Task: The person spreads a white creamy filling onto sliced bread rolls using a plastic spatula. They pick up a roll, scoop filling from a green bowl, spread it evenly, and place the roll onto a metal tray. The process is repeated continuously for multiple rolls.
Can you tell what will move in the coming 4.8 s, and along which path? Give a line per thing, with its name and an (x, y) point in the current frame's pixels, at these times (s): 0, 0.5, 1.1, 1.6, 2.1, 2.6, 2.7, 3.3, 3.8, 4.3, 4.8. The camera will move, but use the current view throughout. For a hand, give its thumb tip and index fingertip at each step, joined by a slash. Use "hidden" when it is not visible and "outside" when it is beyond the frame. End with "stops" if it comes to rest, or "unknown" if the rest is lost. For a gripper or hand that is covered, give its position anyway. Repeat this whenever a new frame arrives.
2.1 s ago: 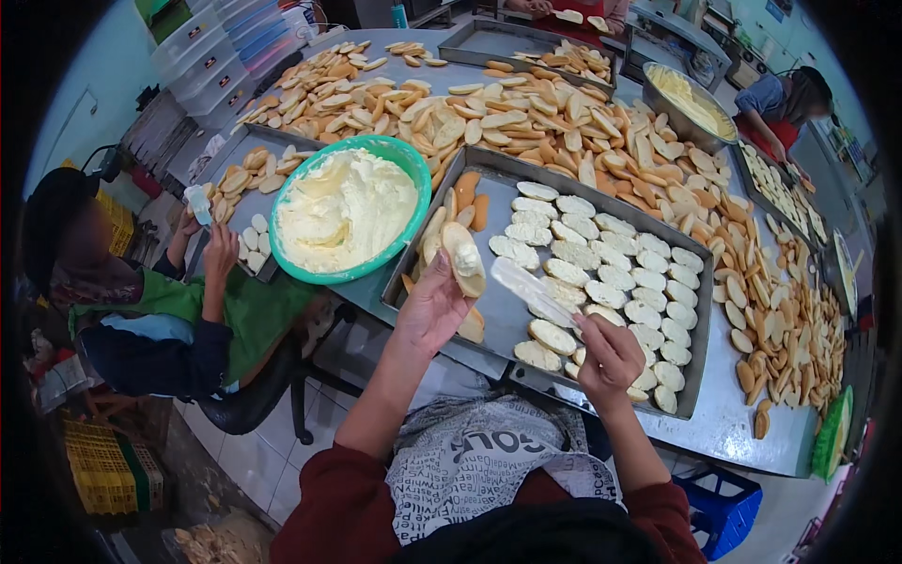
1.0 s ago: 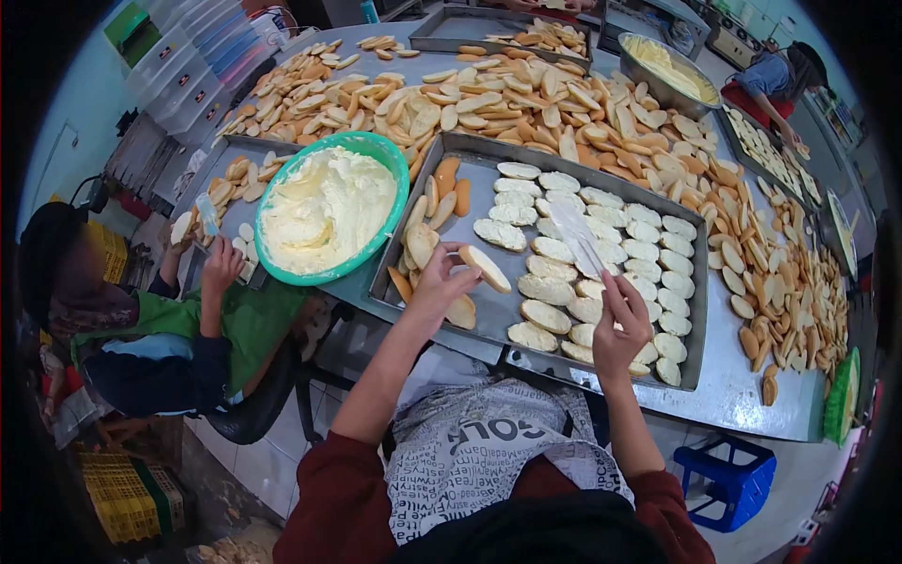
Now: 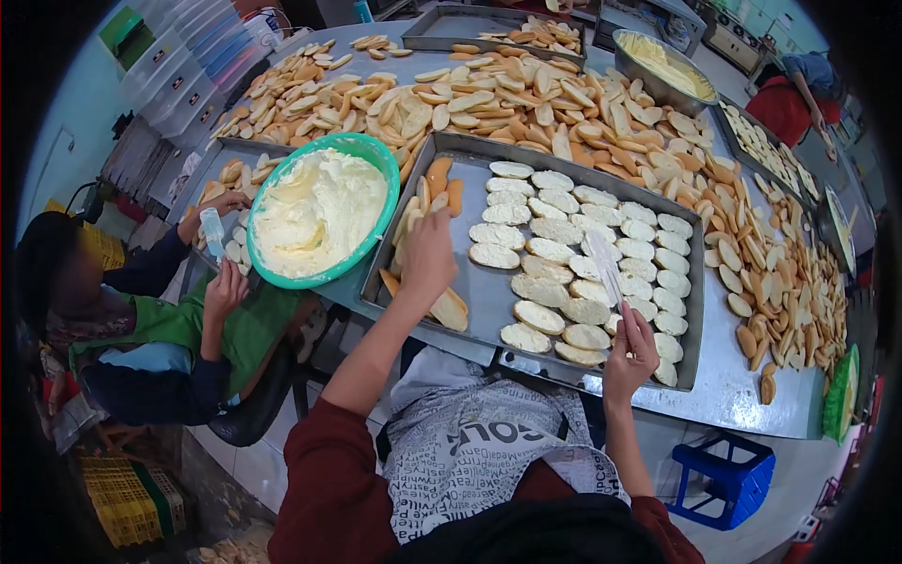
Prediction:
clear plastic spatula: (606, 271) (588, 259) (513, 234) (370, 224) (355, 219) (447, 243) (452, 244) (493, 271) (503, 256) (556, 242) (596, 278)
sliced bread roll: hidden (450, 215) (454, 267) (450, 288) (417, 278) (414, 261) (425, 260) (439, 239) (460, 265) (454, 260) (471, 275)
left hand: (445, 243)/(442, 213) (452, 224)/(441, 208) (462, 261)/(472, 249) (449, 282)/(464, 271) (418, 280)/(433, 266) (405, 258)/(427, 241) (414, 256)/(436, 239) (424, 243)/(444, 223) (447, 261)/(461, 232) (439, 257)/(455, 238) (471, 291)/(459, 265)
right hand: (622, 322)/(627, 302) (605, 318)/(609, 299) (543, 285)/(537, 268) (392, 205)/(388, 203) (395, 200)/(392, 205) (496, 276)/(485, 258) (502, 281)/(490, 264) (563, 311)/(545, 290) (564, 304)/(539, 274) (596, 300)/(594, 278) (621, 331)/(625, 312)

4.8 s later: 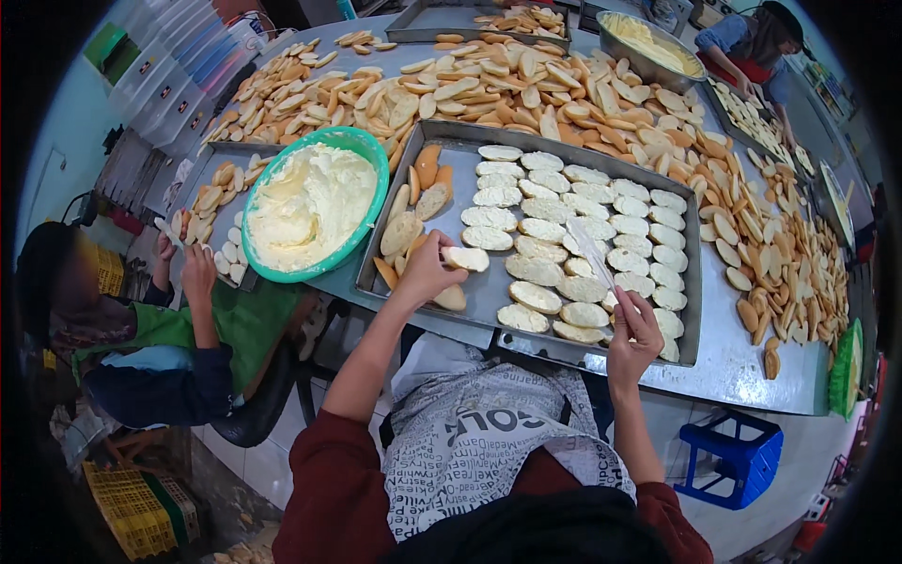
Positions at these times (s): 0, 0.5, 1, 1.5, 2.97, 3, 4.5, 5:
clear plastic spatula: (591, 255) (589, 260) (567, 256) (504, 250) (491, 259) (492, 252) (499, 282) (603, 289)
sliced bread roll: (464, 258) (479, 256) stops
sliced bread roll: hidden hidden (429, 236) (457, 254) (455, 255) (460, 258) (449, 240) (467, 277)
left hand: (466, 276)/(453, 251) (458, 265)/(455, 239) (434, 249)/(424, 228) (437, 242)/(464, 234) (437, 242)/(450, 222) (441, 243)/(452, 222) (444, 242)/(444, 226) (452, 285)/(449, 261)
right hand: (619, 307)/(621, 288) (616, 310)/(619, 292) (596, 305)/(598, 288) (542, 296)/(537, 279) (567, 314)/(540, 285) (564, 306)/(539, 276) (570, 325)/(552, 301) (630, 337)/(633, 319)

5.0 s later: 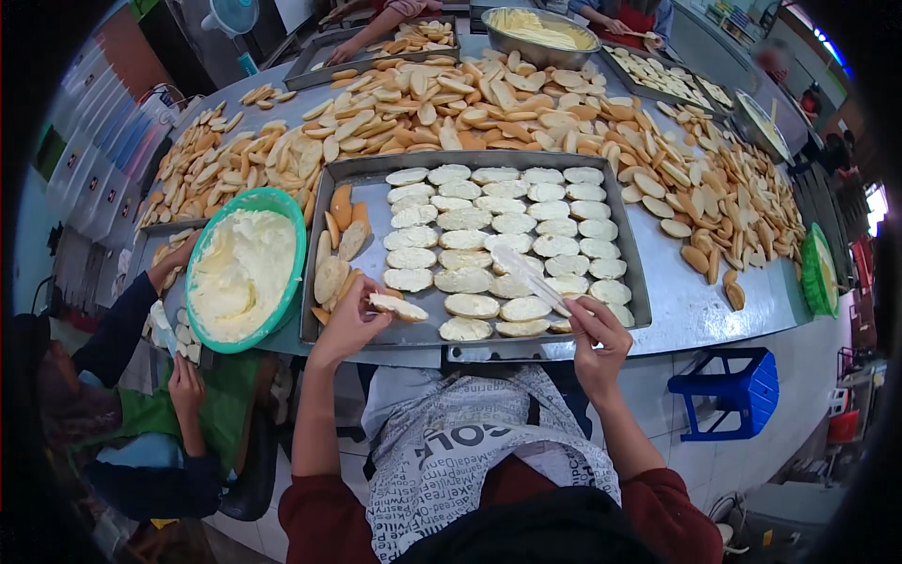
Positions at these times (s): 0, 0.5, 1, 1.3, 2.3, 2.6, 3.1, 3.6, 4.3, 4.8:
clear plastic spatula: (531, 281) (529, 273) (522, 276) (527, 276) (523, 264) (540, 248) stops
sliced bread roll: (397, 306) (411, 306) (420, 310) (420, 310) (420, 310) (420, 310) (420, 310) (423, 305) (422, 302) (416, 303)
sliced bread roll: hidden hidden (386, 303) (375, 297) (336, 287) (355, 318) (356, 299) (342, 307) stops
left hand: (389, 317)/(380, 294) (400, 321)/(392, 294) (379, 315)/(379, 289) (365, 305)/(365, 289) (318, 286)/(331, 274) (351, 310)/(360, 303) (371, 303)/(357, 297) (430, 328)/(405, 293) (410, 330)/(393, 282) (405, 321)/(395, 297)
right hand: (572, 319)/(569, 301) (572, 312)/(569, 296) (565, 316)/(563, 297) (570, 321)/(567, 302) (556, 306)/(554, 287) (567, 298)/(562, 277) stops

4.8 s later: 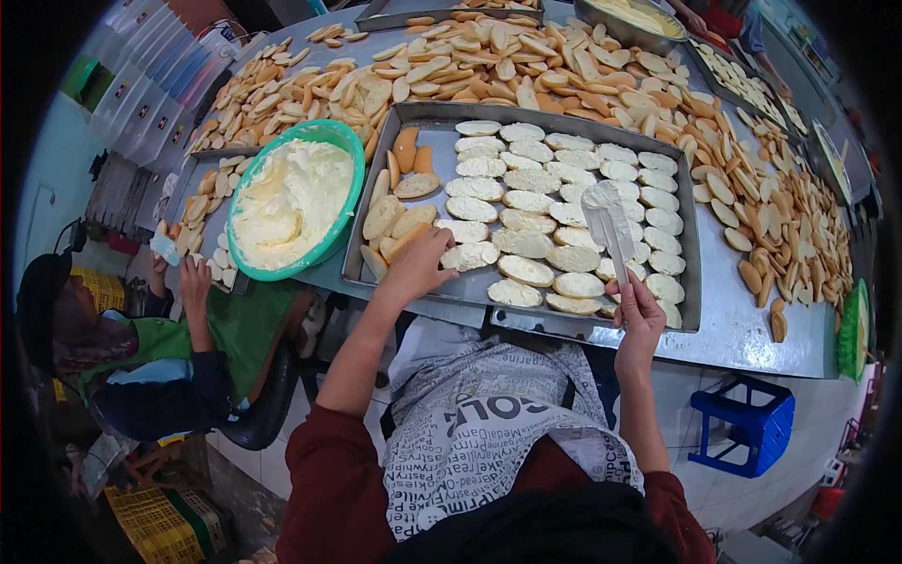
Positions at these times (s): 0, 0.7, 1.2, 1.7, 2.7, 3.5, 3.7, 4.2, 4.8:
clear plastic spatula: (609, 230) (512, 261) (537, 250) (547, 243) (329, 144) (338, 206) (354, 180) (439, 218) (494, 227)
sliced bread roll: (406, 241) (406, 241) (406, 241) (405, 228) (324, 269) (298, 273) (297, 264) (375, 222) (388, 210)
left hand: (454, 273)/(448, 247) (446, 266)/(446, 245) (453, 266)/(446, 236) (416, 236)/(404, 222) (394, 266)/(403, 245) (348, 274)/(358, 249) (337, 265)/(354, 240) (388, 228)/(408, 209) (381, 217)/(403, 197)
right hand: (628, 284)/(623, 266) (567, 286)/(540, 265) (601, 284)/(577, 259) (605, 282)/(589, 258) (355, 134)/(356, 134) (364, 182)/(360, 187) (398, 176)/(388, 178) (483, 250)/(464, 227) (563, 274)/(539, 236)

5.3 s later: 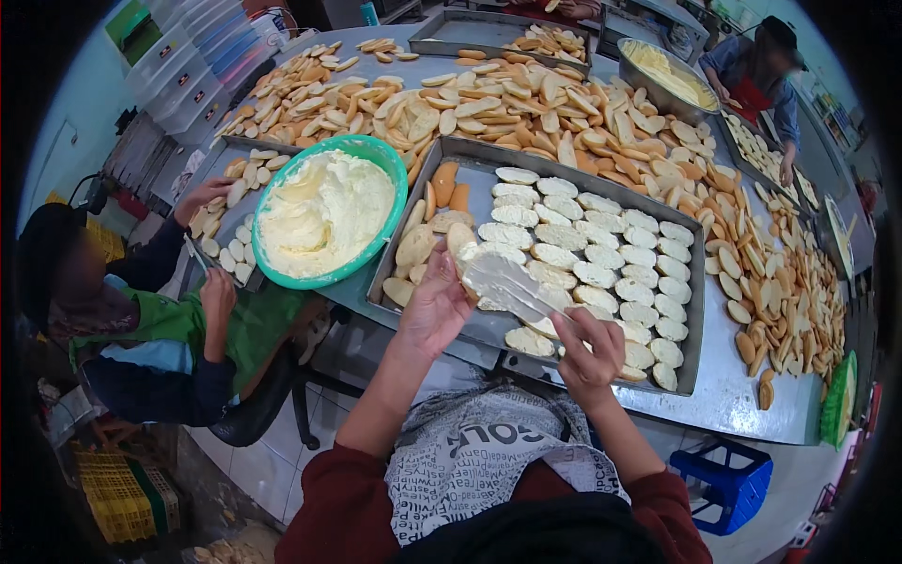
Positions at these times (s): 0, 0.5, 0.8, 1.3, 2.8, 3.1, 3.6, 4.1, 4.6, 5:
clear plastic spatula: (514, 289) (535, 234) (598, 264) (609, 274) (605, 276) (592, 271) (535, 270) (509, 266) (520, 292) (514, 302)
sliced bread roll: (467, 261) (485, 283) (464, 298) (464, 313) (488, 320) stops
sliced bread roll: (414, 245) (414, 245) (414, 245) (414, 245) (420, 237) (436, 239) (495, 268) (500, 280) (471, 260) (471, 264)
left hand: (447, 259)/(454, 238) (465, 288)/(472, 248) (458, 310)/(450, 276) (442, 325)/(443, 297) (434, 280)/(438, 260) (441, 246)/(430, 226) (472, 248)/(501, 245) (478, 261)/(502, 250) (446, 246)/(466, 231) (450, 252)/(473, 237)
right hand: (572, 349)/(557, 315) (576, 297)/(564, 261) (618, 320)/(621, 298) (626, 326)/(631, 303) (620, 327)/(627, 306) (606, 326)/(610, 307) (560, 324)/(561, 302) (539, 322)/(540, 299) (579, 346)/(564, 317) (578, 365)/(561, 331)

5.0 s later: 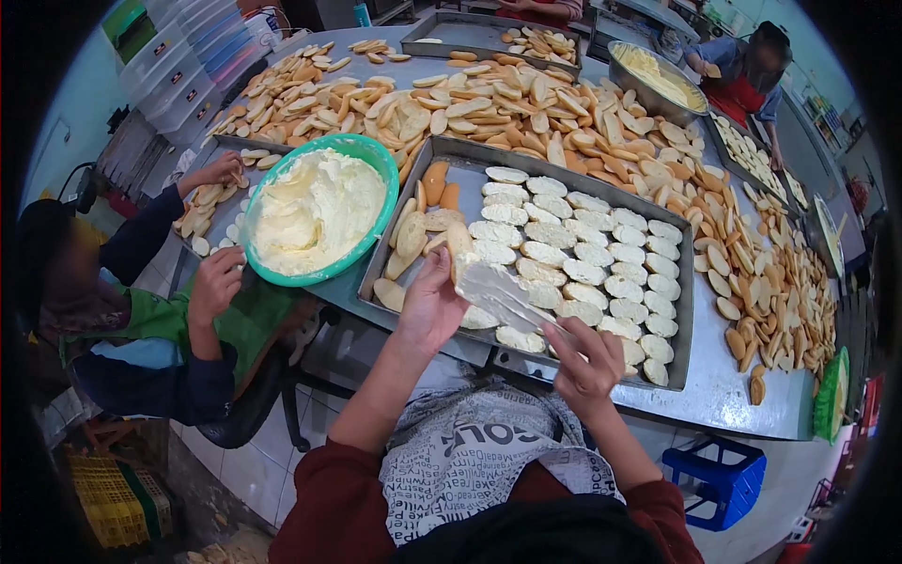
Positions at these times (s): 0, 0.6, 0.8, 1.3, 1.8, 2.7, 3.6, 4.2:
clear plastic spatula: (505, 298) (497, 237) (518, 248) (503, 301) (580, 283) (589, 288) (539, 237) (518, 252)
sliced bread roll: (462, 259) (478, 282) (454, 257) (458, 251) (463, 172) (467, 161) stops
sliced bread roll: (450, 196) (450, 196) (450, 196) (450, 196) (450, 196) (457, 194) (512, 227) (496, 231)
left hand: (440, 248)/(463, 233) (457, 262)/(474, 244) (433, 248)/(449, 230) (435, 241)/(446, 231) (451, 174)/(444, 162) (450, 191)/(445, 176) (485, 228)/(496, 222) (469, 234)/(488, 223)
right hand: (569, 360)/(552, 326) (555, 300)/(537, 266) (568, 306)/(556, 275) (566, 349)/(547, 323) (610, 327)/(610, 308) (614, 333)/(616, 314) (569, 295)/(569, 273) (561, 305)/(556, 282)

